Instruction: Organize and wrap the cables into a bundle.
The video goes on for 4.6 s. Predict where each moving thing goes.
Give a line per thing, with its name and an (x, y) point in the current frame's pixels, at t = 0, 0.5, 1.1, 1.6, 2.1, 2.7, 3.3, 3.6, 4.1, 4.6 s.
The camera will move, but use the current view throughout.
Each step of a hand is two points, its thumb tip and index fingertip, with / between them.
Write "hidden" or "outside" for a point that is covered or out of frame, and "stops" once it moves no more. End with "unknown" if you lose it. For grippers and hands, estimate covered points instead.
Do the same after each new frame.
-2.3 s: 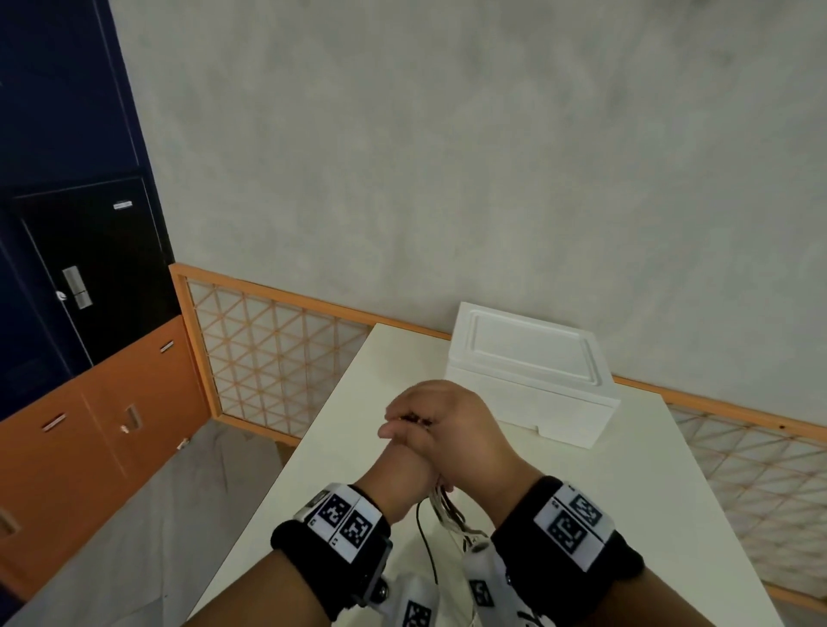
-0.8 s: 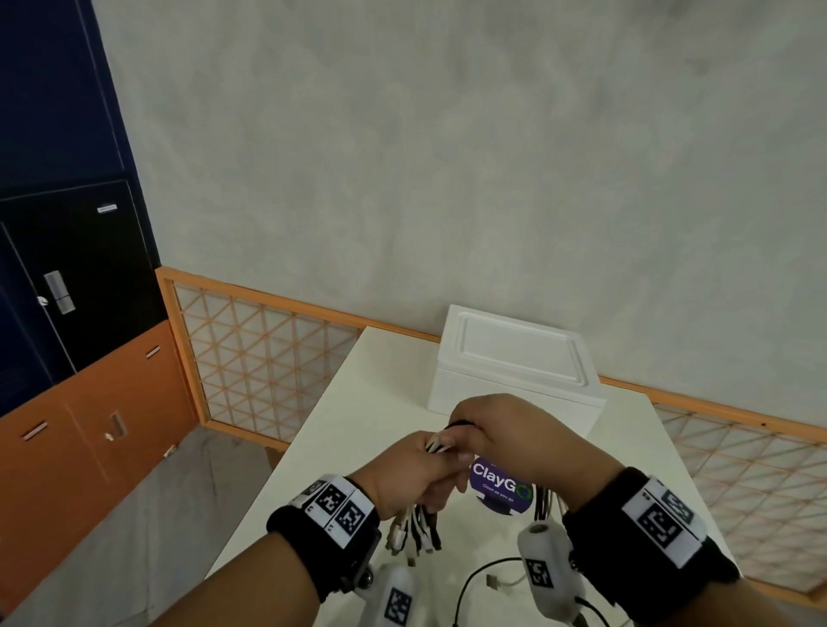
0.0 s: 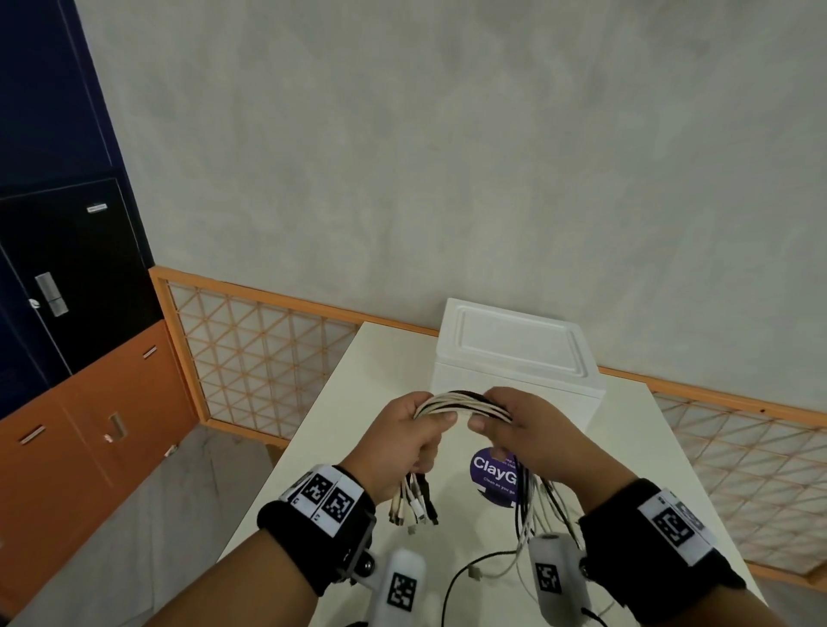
bundle of black and white cables: (461, 403) (452, 411) (443, 456) (436, 448) (437, 432) (424, 450) (441, 449) (442, 418) (453, 417) (469, 424)
left hand: (450, 417)/(441, 425) (491, 446)/(497, 484) (463, 433)/(486, 368) (459, 431)/(499, 376) (455, 433)/(468, 382) (446, 444)/(443, 397) (456, 517)/(475, 410) (435, 444)/(436, 442) (465, 426)/(445, 419) (452, 426)/(453, 427)
right hand: (464, 418)/(475, 418) (462, 396)/(467, 402) (446, 458)/(441, 466) (490, 551)/(482, 516) (452, 498)/(443, 497) (419, 506)/(438, 481) (448, 475)/(453, 470) (440, 462)/(451, 453) (464, 455)/(460, 481) (485, 468)/(489, 494)

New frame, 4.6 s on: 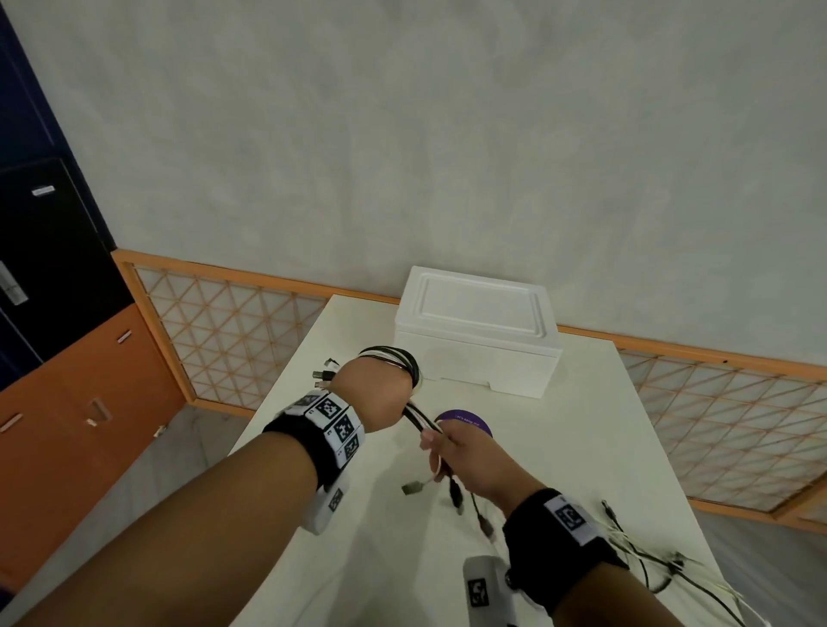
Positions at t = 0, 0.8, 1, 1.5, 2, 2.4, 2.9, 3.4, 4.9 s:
bundle of black and white cables: (407, 388) (397, 432) (411, 428) (433, 383) (469, 264) (436, 284) (425, 340) (407, 380) (419, 418)
left hand: (391, 391)/(392, 391) (326, 403)/(331, 408) (303, 398)/(309, 403) (319, 344)/(300, 364) (448, 272)/(438, 297) (413, 248)/(398, 271) (450, 374)/(450, 357) (397, 387)/(401, 384) (455, 390)/(477, 353)
right hand: (421, 428)/(427, 453) (494, 474)/(490, 471) (538, 480)/(544, 482) (592, 507)/(602, 521) (484, 366)/(491, 365) (542, 555)/(559, 505) (438, 418)/(419, 361) (436, 434)/(458, 355) (429, 397)/(420, 395)

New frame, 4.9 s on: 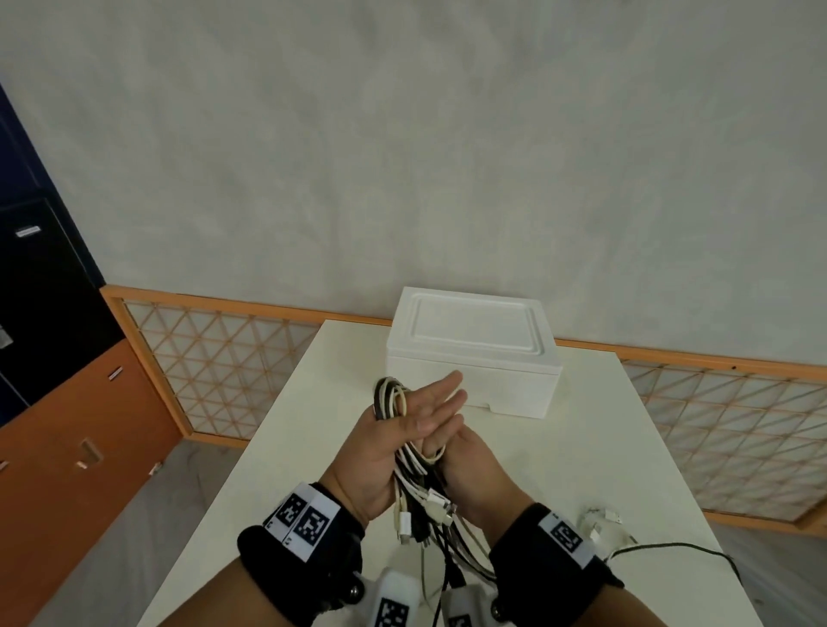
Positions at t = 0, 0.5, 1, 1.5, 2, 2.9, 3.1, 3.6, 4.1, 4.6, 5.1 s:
bundle of black and white cables: (407, 459) (415, 452) (405, 437) (391, 445) (406, 464) (412, 467) (418, 466) (385, 475) (380, 461) (331, 435) (342, 430)
left hand: (441, 429)/(465, 384) (453, 429)/(455, 387) (439, 435)/(432, 418) (421, 441)/(407, 433) (457, 516)/(445, 499) (454, 475)/(427, 496) (459, 483)/(434, 503) (416, 444)/(386, 468) (410, 437)/(415, 391) (329, 391)/(326, 373) (366, 396)/(385, 404)
right hand: (420, 431)/(409, 431) (410, 471)/(395, 456) (417, 501)/(407, 514) (409, 513)/(425, 501) (430, 472)/(443, 471) (413, 396)/(407, 431) (411, 388)/(412, 431) (400, 461)/(408, 464) (383, 489)/(382, 463) (488, 540)/(489, 550) (539, 553)/(523, 477)

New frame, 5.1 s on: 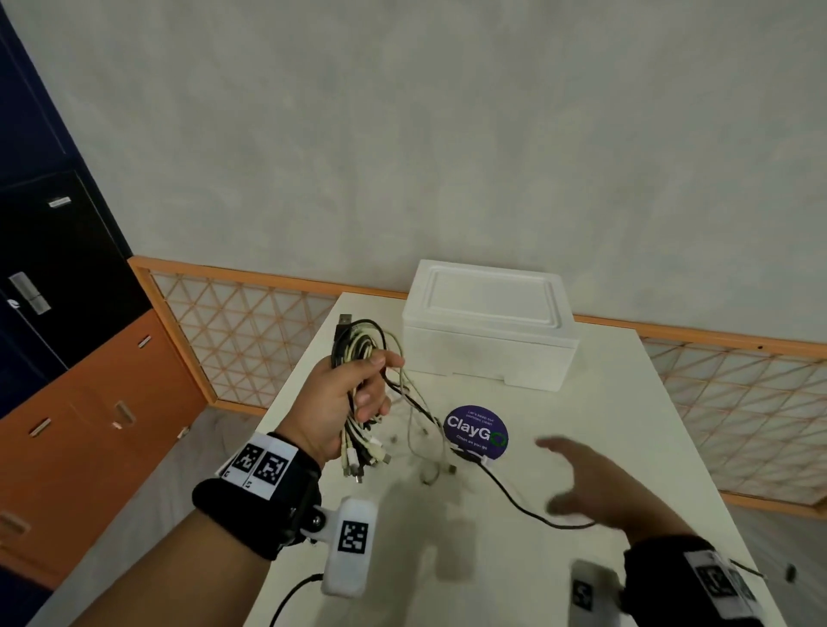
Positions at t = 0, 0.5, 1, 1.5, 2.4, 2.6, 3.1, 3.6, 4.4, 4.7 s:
bundle of black and white cables: (359, 388) (367, 401) (384, 388) (404, 385) (402, 414) (401, 422) (392, 425) (394, 438) (387, 450) (394, 443)
left hand: (383, 356)/(401, 364) (400, 370)/(396, 385) (406, 352)/(409, 366) (430, 333)/(425, 360) (442, 415)/(408, 430) (450, 421)/(456, 431) (426, 391)/(439, 358) (437, 415)/(427, 384) (422, 430)/(416, 425) (425, 424)/(424, 395)
right hand: (549, 513)/(536, 443) (404, 433)/(412, 430) (512, 455)/(503, 469) (511, 463)/(506, 472) (431, 397)/(422, 402) (407, 411)/(397, 409) (388, 453)/(381, 444) (394, 503)/(403, 499) (412, 483)/(417, 468) (419, 495)/(427, 465)

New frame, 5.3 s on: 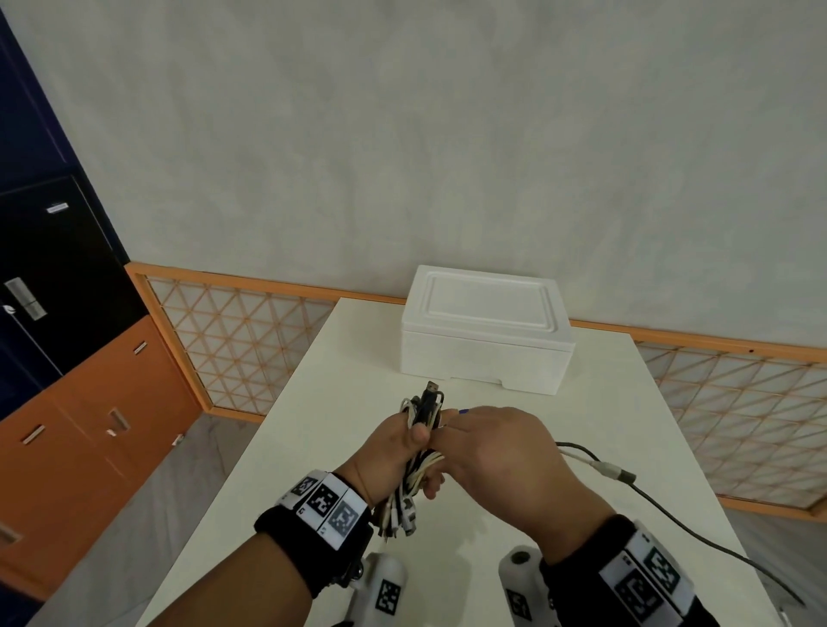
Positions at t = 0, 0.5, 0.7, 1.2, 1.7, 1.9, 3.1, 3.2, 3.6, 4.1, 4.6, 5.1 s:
bundle of black and white cables: (415, 452) (414, 459) (410, 451) (370, 402) (395, 424) (381, 417) (390, 426) (381, 430) (396, 431) (406, 442) (419, 449) (411, 442)
left hand: (431, 416)/(465, 459) (434, 416)/(461, 466) (433, 414)/(455, 454) (390, 380)/(378, 400) (384, 453)/(381, 438) (345, 457)/(350, 441) (361, 442)/(361, 450) (350, 449)/(356, 442) (415, 462)/(401, 463) (440, 456)/(426, 466) (460, 465)/(447, 470) (460, 431)/(429, 464)
right hand: (436, 475)/(442, 474) (453, 422)/(430, 427) (442, 419)/(415, 415) (458, 519)/(449, 438) (419, 458)/(405, 400) (408, 467)/(411, 435) (389, 489)/(393, 414) (393, 482)/(395, 455) (407, 413)/(396, 388) (418, 357)/(409, 396) (411, 359)/(429, 398) (429, 353)/(433, 405)

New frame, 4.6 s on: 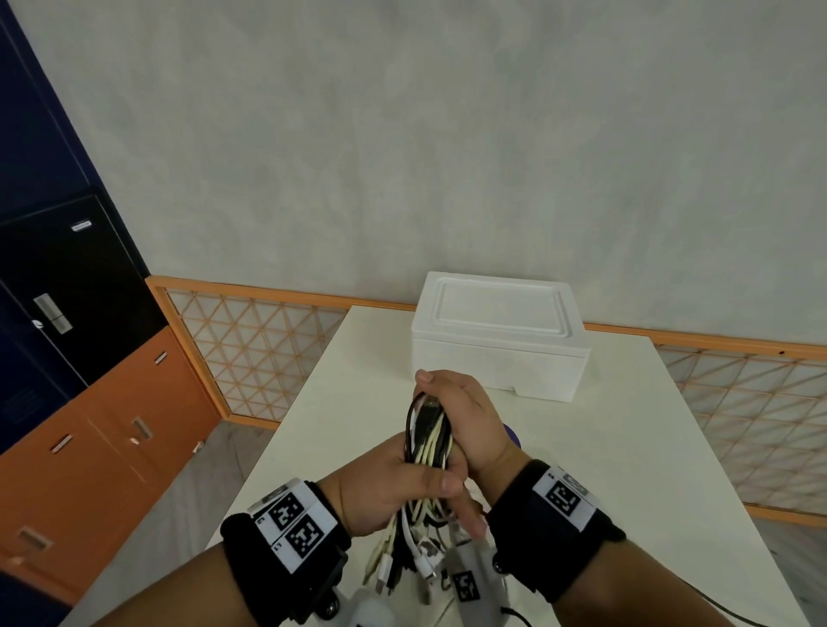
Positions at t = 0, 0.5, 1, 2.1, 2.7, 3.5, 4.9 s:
bundle of black and white cables: (424, 465) (416, 458) (393, 451) (409, 467) (363, 432) (362, 397) (361, 388)
left hand: (466, 483)/(453, 487) (464, 448)/(433, 481) (426, 424)/(445, 434) (446, 467)/(436, 476) (387, 429)/(381, 456) (379, 400)/(377, 396) (372, 376)/(359, 389)
right hand: (415, 372)/(434, 412) (434, 365)/(438, 420) (439, 415)/(401, 437) (435, 407)/(428, 360) (367, 350)/(384, 398) (368, 335)/(376, 375) (366, 438)/(357, 416)

